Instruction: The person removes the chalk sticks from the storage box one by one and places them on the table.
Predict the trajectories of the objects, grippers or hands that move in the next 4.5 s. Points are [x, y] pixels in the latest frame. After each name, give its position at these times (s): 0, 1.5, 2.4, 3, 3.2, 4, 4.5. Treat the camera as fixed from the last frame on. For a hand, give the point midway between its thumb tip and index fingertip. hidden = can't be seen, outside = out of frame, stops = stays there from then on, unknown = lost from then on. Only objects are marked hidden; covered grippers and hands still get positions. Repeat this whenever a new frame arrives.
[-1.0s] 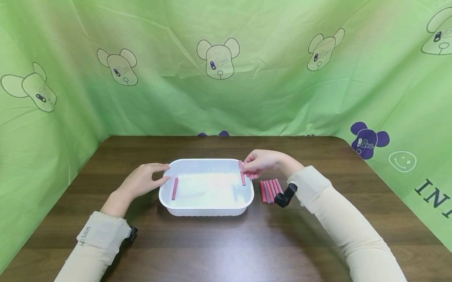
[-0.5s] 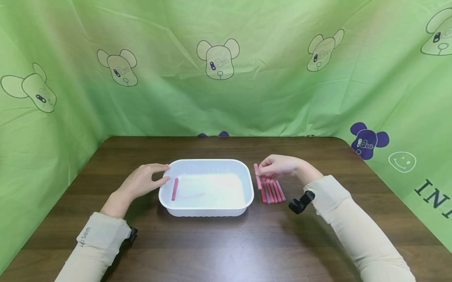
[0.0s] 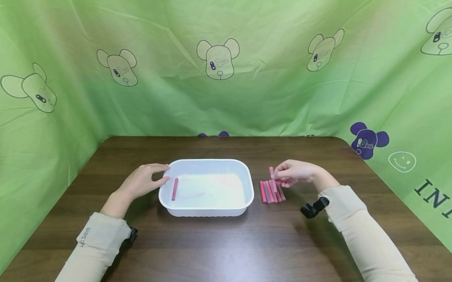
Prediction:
pink chalk stick: [273, 179] [283, 190] stops
right hand: [287, 180] [297, 189] [272, 174] [237, 172] [226, 174] [200, 178] [191, 186]

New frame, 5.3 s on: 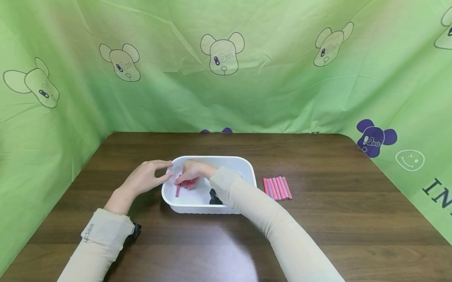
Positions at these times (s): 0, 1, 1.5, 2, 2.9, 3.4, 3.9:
pink chalk stick: [179, 186] [198, 179] [210, 174] [222, 172] [255, 167] [275, 171] [289, 178]
right hand: [191, 185] [210, 178] [221, 174] [235, 171] [268, 167] [289, 171] [302, 178]

